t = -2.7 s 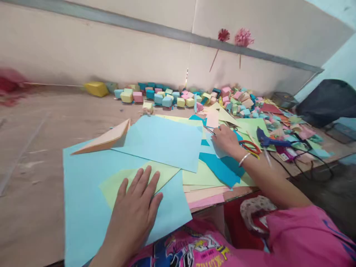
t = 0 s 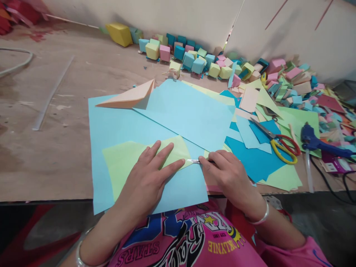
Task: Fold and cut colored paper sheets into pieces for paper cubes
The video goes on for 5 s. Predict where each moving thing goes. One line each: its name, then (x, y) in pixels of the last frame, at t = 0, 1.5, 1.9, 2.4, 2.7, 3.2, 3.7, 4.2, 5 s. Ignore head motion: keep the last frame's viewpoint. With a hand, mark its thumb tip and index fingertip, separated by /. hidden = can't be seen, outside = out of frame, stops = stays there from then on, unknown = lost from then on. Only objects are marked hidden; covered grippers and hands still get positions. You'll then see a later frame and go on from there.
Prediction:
light green folded paper: (167, 152) (168, 152) (169, 152) (169, 153) (168, 154) (167, 157) (173, 153) (174, 154) (171, 157)
metal craft knife: (198, 160) (194, 168) (190, 171) (187, 172) (186, 172) (184, 174) (189, 169) (188, 174) (176, 180)
left hand: (165, 169)/(183, 162) (164, 170)/(183, 162) (165, 170)/(183, 163) (170, 172)/(175, 170) (155, 175)/(172, 170) (154, 176)/(173, 172) (165, 173)/(181, 166) (164, 173)/(181, 166) (148, 181)/(163, 172)
right hand: (207, 165)/(201, 159) (203, 173)/(197, 167) (197, 176)/(192, 169) (193, 178)/(187, 171) (193, 178)/(188, 170) (194, 182)/(187, 176) (200, 177)/(192, 169) (200, 183)/(187, 174) (188, 189)/(177, 179)

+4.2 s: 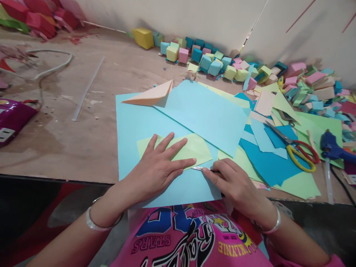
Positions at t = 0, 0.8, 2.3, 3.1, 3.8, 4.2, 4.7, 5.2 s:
light green folded paper: (190, 150) (187, 152) (185, 156) (184, 153) (182, 154) (183, 154) (181, 154) (182, 149)
metal craft knife: (204, 169) (193, 173) (212, 166) (183, 179) (174, 183) (174, 185) (181, 179) (208, 138)
left hand: (180, 167)/(196, 162) (165, 172)/(179, 166) (167, 173)/(184, 139) (161, 179)/(169, 173) (154, 186)/(171, 172) (154, 187)/(171, 172) (154, 185)/(170, 171) (159, 177)/(174, 163)
right hand: (214, 179)/(203, 169) (203, 184)/(193, 173) (218, 174)/(210, 165) (194, 188)/(184, 178) (180, 197)/(171, 183) (181, 198)/(171, 185) (193, 190)/(181, 179) (226, 152)/(212, 141)

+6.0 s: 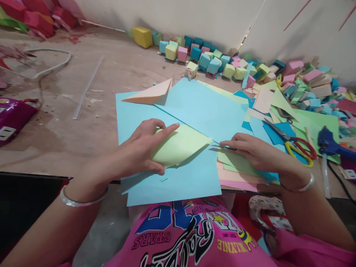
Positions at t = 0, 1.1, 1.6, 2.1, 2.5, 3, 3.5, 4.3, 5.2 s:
light green folded paper: (181, 145) (184, 146) (182, 145) (182, 145) (182, 145) (180, 140) (181, 142) (181, 143) (205, 109)
metal craft knife: (222, 145) (188, 163) (176, 168) (175, 169) (173, 179) (229, 126) (235, 119) (207, 125) (247, 111)
left hand: (164, 170)/(178, 127) (164, 173)/(166, 159) (161, 174)/(168, 156) (163, 164)/(167, 157) (163, 162)/(167, 157) (161, 160)/(168, 154) (162, 159)/(168, 153) (170, 141)/(180, 126) (184, 100)/(187, 105)
right hand: (237, 150)/(220, 148) (195, 168)/(181, 164) (188, 181)/(179, 175) (185, 180)/(179, 176) (187, 186)/(178, 184) (230, 131)/(224, 125) (228, 126)/(223, 125) (209, 135)/(206, 130) (224, 124)/(218, 119)

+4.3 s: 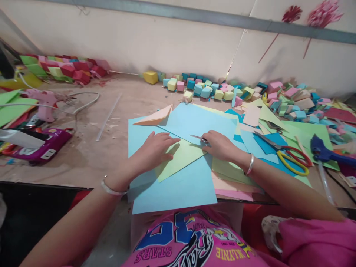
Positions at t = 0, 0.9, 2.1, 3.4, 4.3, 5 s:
light green folded paper: (181, 156) (196, 127) (193, 127) (197, 131) (207, 135) (199, 147)
metal craft knife: (202, 139) (228, 126) (226, 123) (223, 131) (234, 116) (232, 125)
left hand: (171, 155)/(180, 142) (180, 121)/(183, 125) (183, 120)/(183, 130) (186, 130)/(182, 132) (184, 127)/(181, 126) (188, 144)/(187, 146)
right hand: (205, 148)/(203, 144) (212, 138)/(206, 134) (210, 126)/(209, 128) (208, 132)/(218, 137) (216, 129)/(214, 127) (210, 134)/(207, 125)

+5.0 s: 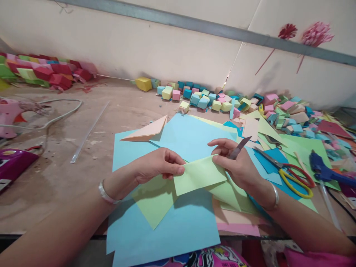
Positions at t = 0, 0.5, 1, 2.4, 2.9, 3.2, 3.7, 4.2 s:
light green folded paper: (200, 175) (186, 193) (189, 185) (180, 150) (190, 143) (191, 143) (191, 142) (195, 143)
metal craft knife: (238, 150) (225, 165) (221, 159) (217, 127) (210, 136) (209, 135) (208, 140) (211, 143)
left hand: (187, 172)/(185, 171) (196, 176)/(182, 186) (186, 176)/(182, 180) (174, 150)/(171, 156) (182, 141)/(185, 141) (182, 141)/(184, 142) (182, 141)/(187, 131) (186, 142)/(198, 147)
right hand: (213, 159)/(209, 148) (202, 174)/(192, 162) (199, 163)/(202, 170) (214, 133)/(211, 130) (214, 137)/(209, 135) (215, 137)/(207, 136) (213, 142)/(205, 139) (217, 142)/(210, 138)

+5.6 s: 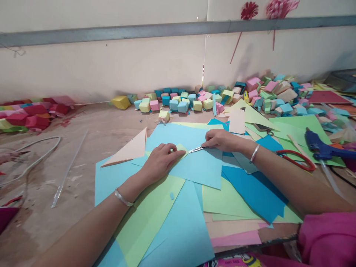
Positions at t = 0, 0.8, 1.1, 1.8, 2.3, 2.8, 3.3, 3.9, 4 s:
metal craft knife: (197, 149) (198, 149) (198, 151) (188, 161) (186, 163) (179, 169) (177, 171) (191, 133) (191, 134)
left hand: (176, 157)/(184, 153) (176, 157)/(188, 154) (171, 157)/(187, 154) (179, 158)/(188, 154) (168, 173)/(179, 163) (168, 171)/(179, 163) (168, 171)/(179, 163) (170, 164)/(177, 149) (171, 162)/(175, 148)
right hand: (207, 145)/(202, 149) (208, 146)/(201, 149) (207, 147)/(201, 151) (196, 159)/(193, 160) (195, 160)/(193, 162) (189, 166)/(185, 167) (186, 168)/(183, 169) (199, 140)/(192, 136) (199, 139)/(192, 137)

